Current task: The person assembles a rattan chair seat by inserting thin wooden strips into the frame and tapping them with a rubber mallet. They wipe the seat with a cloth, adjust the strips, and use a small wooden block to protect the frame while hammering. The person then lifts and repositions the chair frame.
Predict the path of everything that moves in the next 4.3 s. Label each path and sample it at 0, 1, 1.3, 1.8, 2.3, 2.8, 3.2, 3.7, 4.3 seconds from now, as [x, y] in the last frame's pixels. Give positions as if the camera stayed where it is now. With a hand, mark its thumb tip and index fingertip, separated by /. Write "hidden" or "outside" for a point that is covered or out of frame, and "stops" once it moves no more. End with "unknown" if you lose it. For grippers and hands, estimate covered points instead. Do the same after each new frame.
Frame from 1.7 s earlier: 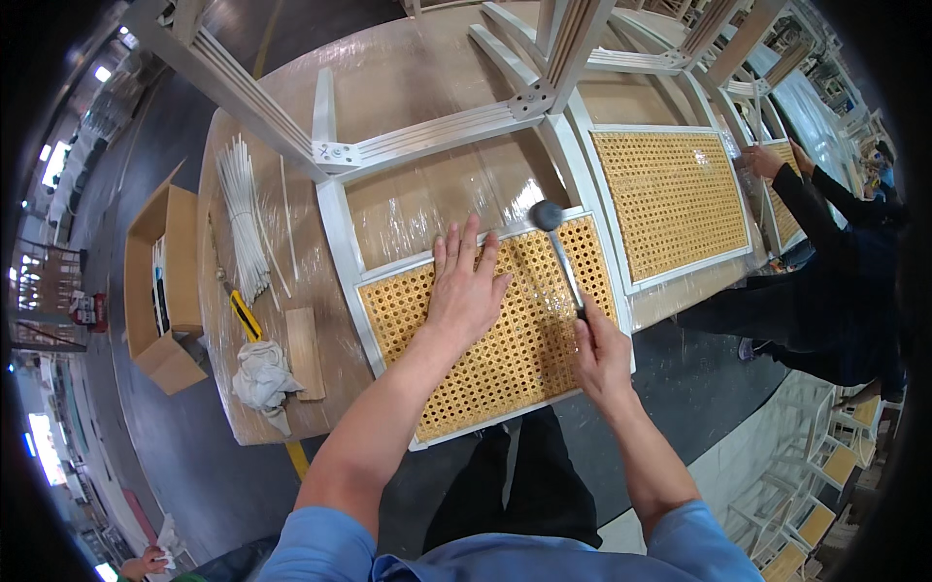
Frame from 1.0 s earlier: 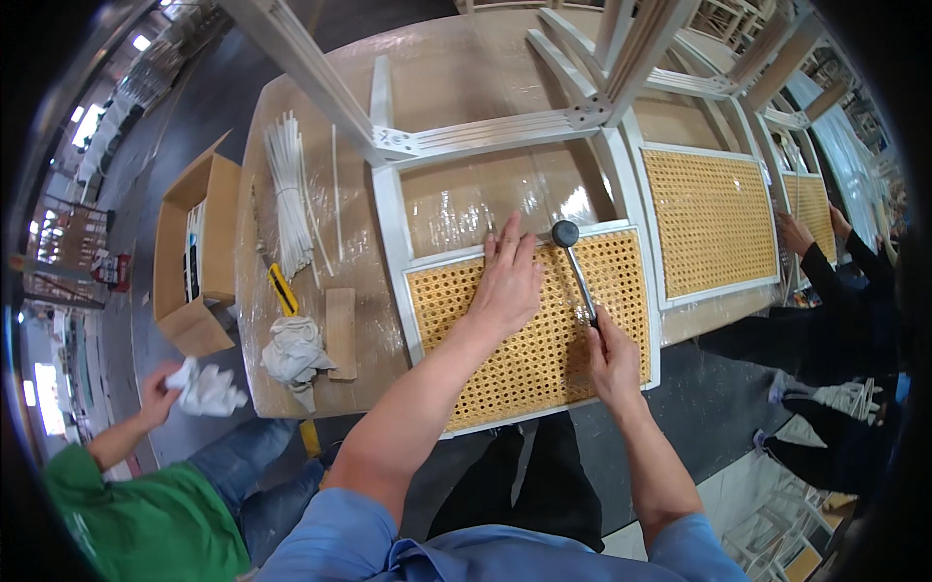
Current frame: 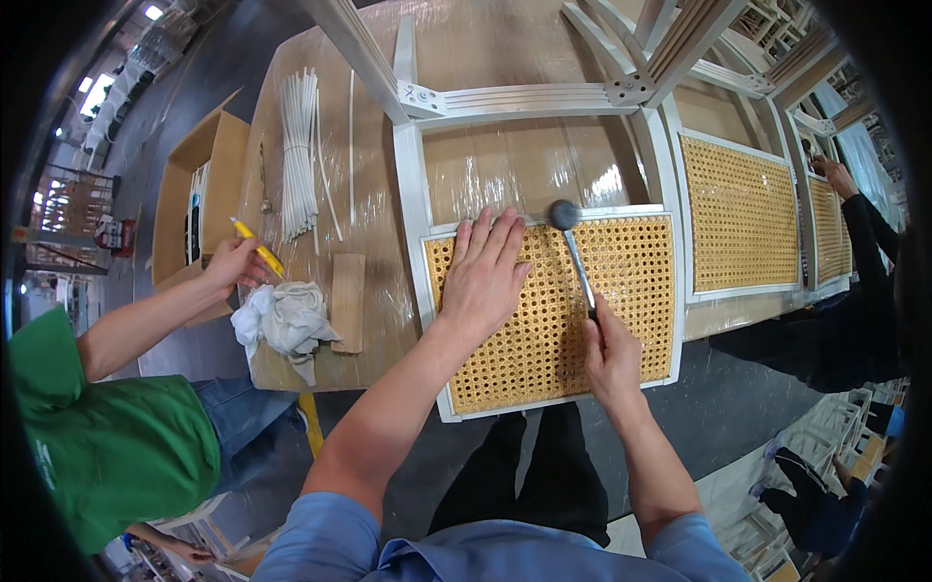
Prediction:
rubber mallet: [577, 260] [559, 257] [551, 254] [549, 263] [534, 261] [527, 256] [547, 261] [535, 258] [613, 259]
left hand: [527, 263]/[518, 219] [494, 268]/[488, 227] [489, 264]/[483, 223] [493, 264]/[491, 223] [475, 266]/[467, 222] stops
right hand: [590, 322]/[596, 293] [574, 321]/[579, 294] [564, 321]/[566, 293] [549, 330]/[559, 299] [539, 332]/[549, 302] [532, 328]/[541, 299] [552, 326]/[564, 296] [547, 326]/[558, 296] [604, 321]/[616, 295]

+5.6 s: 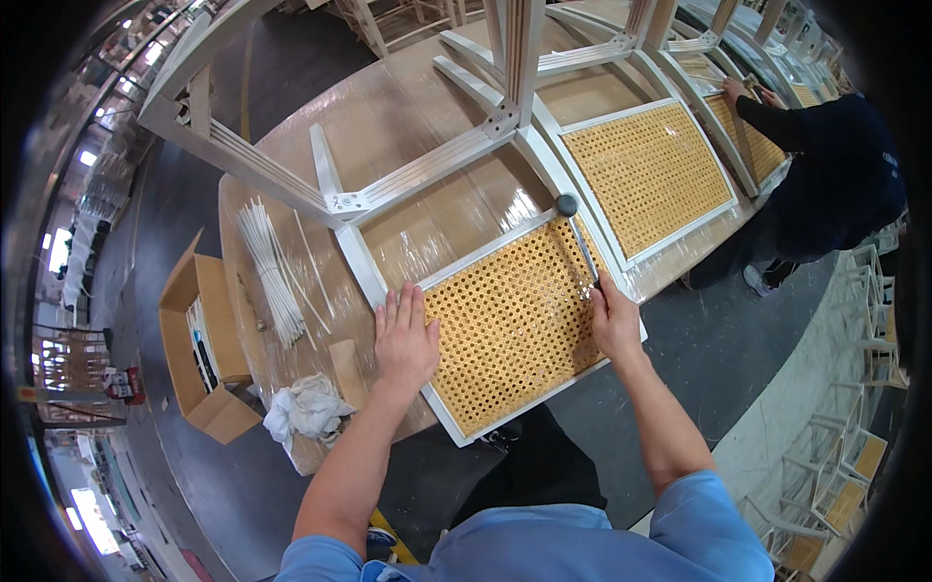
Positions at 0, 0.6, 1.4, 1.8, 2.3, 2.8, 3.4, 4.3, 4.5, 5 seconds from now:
rubber mallet: [582, 246] [537, 261] [451, 308] [455, 308] [457, 312] [440, 316] [430, 318] [434, 317] [438, 316] [443, 314]
right hand: [594, 288]/[601, 265] [559, 308]/[559, 286] [468, 358]/[472, 335] [470, 356]/[476, 333] [471, 367]/[477, 340] [462, 369]/[466, 343] [451, 369]/[453, 344] [453, 367]/[458, 341] [454, 369]/[460, 344] [462, 365]/[470, 338]

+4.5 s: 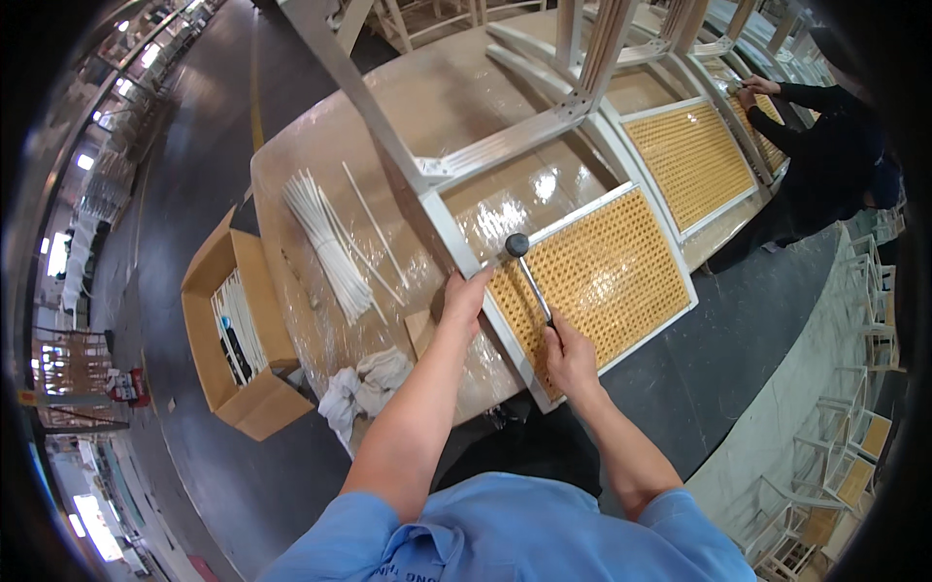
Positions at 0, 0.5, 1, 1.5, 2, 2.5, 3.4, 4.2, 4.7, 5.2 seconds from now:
rubber mallet: [533, 282] [539, 280] [532, 290] [539, 282] [527, 276] [543, 270] [577, 251] [594, 245] [614, 230] [623, 238]
left hand: [492, 266]/[482, 263] [494, 265]/[481, 261] [497, 264]/[479, 265] [461, 277]/[450, 276] [447, 303]/[445, 294] [508, 298]/[505, 281] [534, 281]/[526, 256] [560, 268]/[546, 242] [559, 270]/[541, 247] [566, 256]/[549, 242]
right hand: [549, 333]/[552, 310] [558, 329]/[563, 304] [551, 334]/[556, 307] [549, 334]/[552, 307] [547, 331]/[549, 306] [562, 318]/[564, 294] [587, 301]/[591, 277] [606, 295]/[611, 270] [638, 275]/[635, 252] [648, 272]/[643, 249]

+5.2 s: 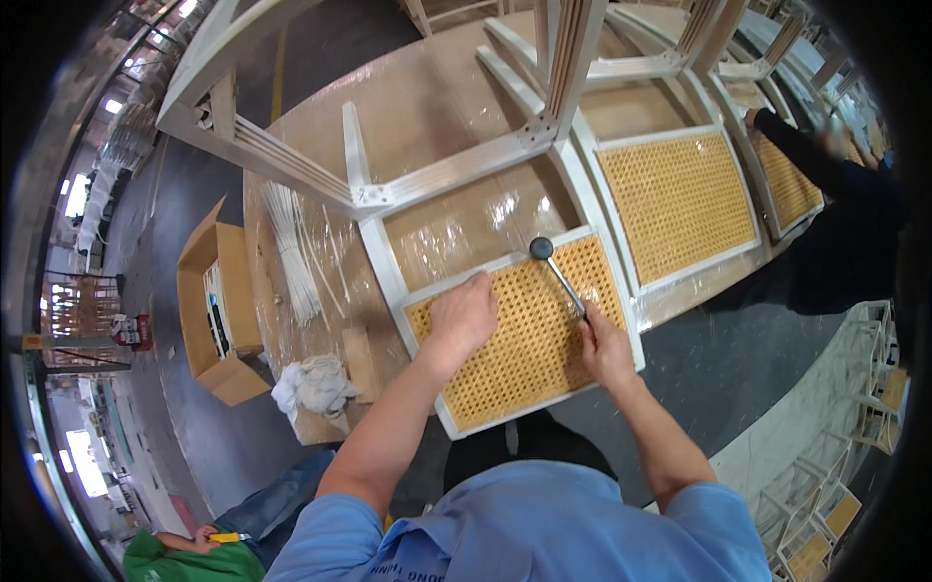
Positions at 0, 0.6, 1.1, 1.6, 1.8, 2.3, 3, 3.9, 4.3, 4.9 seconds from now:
rubber mallet: [562, 281] [587, 269] [612, 264] [620, 258] [655, 290] [601, 358] [645, 394] [693, 334] [693, 347] [698, 349]
off-white wiping cloth: [323, 387] [323, 387] [323, 387] [323, 387] [323, 387] [311, 378] [428, 289] [472, 288] [509, 285] [537, 285]
left hand: [493, 294]/[483, 273] [534, 286]/[521, 266] [539, 288]/[522, 259] [529, 271]/[521, 252] [438, 337]/[420, 312] [318, 387]/[302, 363] [448, 300]/[444, 282] [459, 289]/[459, 266] [500, 270]/[494, 247] [510, 254]/[512, 233]
right hand: [583, 323]/[584, 296] [597, 314]/[599, 287] [617, 308]/[620, 281] [631, 303]/[631, 282] [656, 343]/[657, 321] [599, 415]/[604, 392] [639, 439]/[642, 418] [703, 377]/[698, 359] [703, 390]/[701, 373] [701, 392]/[703, 367]

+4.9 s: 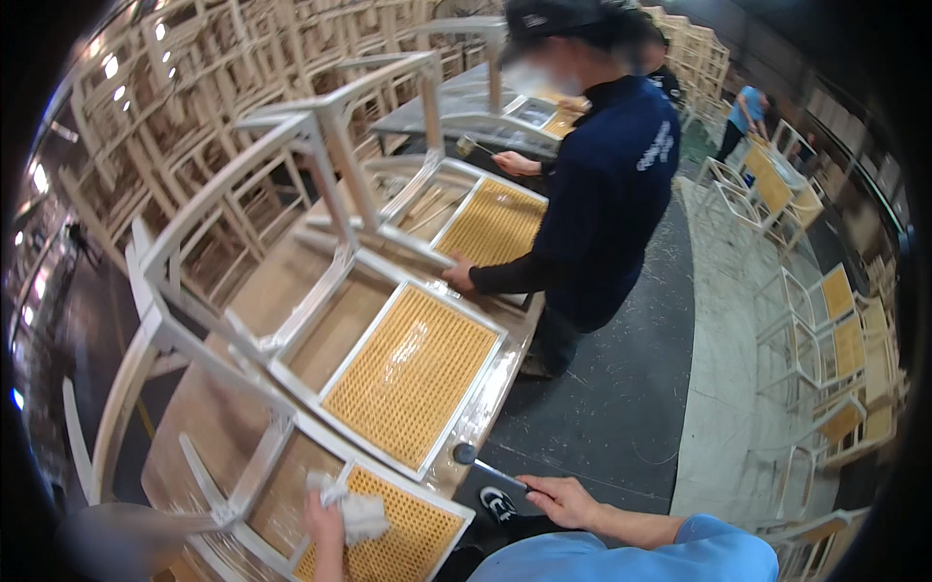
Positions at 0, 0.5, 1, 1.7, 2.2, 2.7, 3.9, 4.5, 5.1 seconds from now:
rubber mallet: [495, 471] [473, 491] [446, 574] [243, 560] outside outside [460, 568] [477, 562] [433, 513]
off-white wiping cloth: [354, 511] [329, 520] [318, 578] outside outside outside [312, 532] [331, 503] [339, 491]
left hand: [325, 500]/[317, 485] [321, 521]/[314, 494] [298, 568]/[295, 551] outside/[247, 581] outside outside [304, 533]/[301, 513] [325, 501]/[318, 479] [335, 488]/[328, 470]
right hand: [526, 497]/[514, 477] [500, 522]/[492, 500] outside/[447, 580] outside/[268, 577] outside outside outside outside [448, 547]/[443, 529]

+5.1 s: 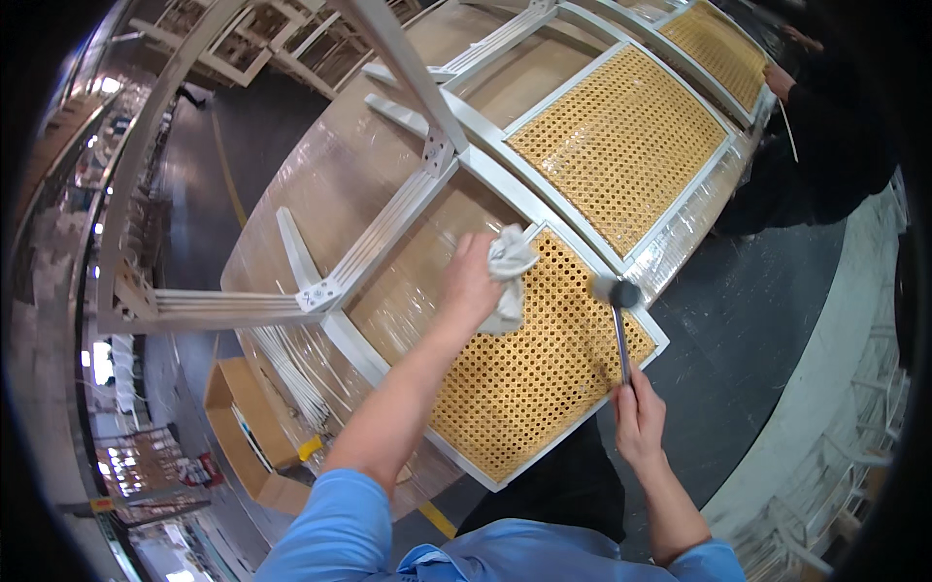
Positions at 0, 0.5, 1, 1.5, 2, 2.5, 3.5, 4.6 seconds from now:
rubber mallet: [620, 335] [583, 248] [623, 254] [663, 317] [545, 393] [609, 417] [655, 375] [561, 375]
off-white wiping cloth: [507, 275] [478, 310] [478, 289] [542, 241] [510, 338] [508, 230] [521, 234] [364, 432]
left hand: [497, 272]/[495, 245] [462, 306]/[460, 281] [472, 284]/[470, 252] [531, 238]/[533, 208] [486, 302]/[490, 282] [501, 226]/[499, 201] [505, 260]/[532, 228] [357, 452]/[362, 422]
right hand: [624, 389]/[624, 361] [604, 300]/[606, 273] [633, 318]/[637, 288] [653, 367]/[648, 343] [558, 425]/[528, 418] [607, 467]/[589, 448] [646, 429]/[635, 404] [567, 430]/[568, 404]

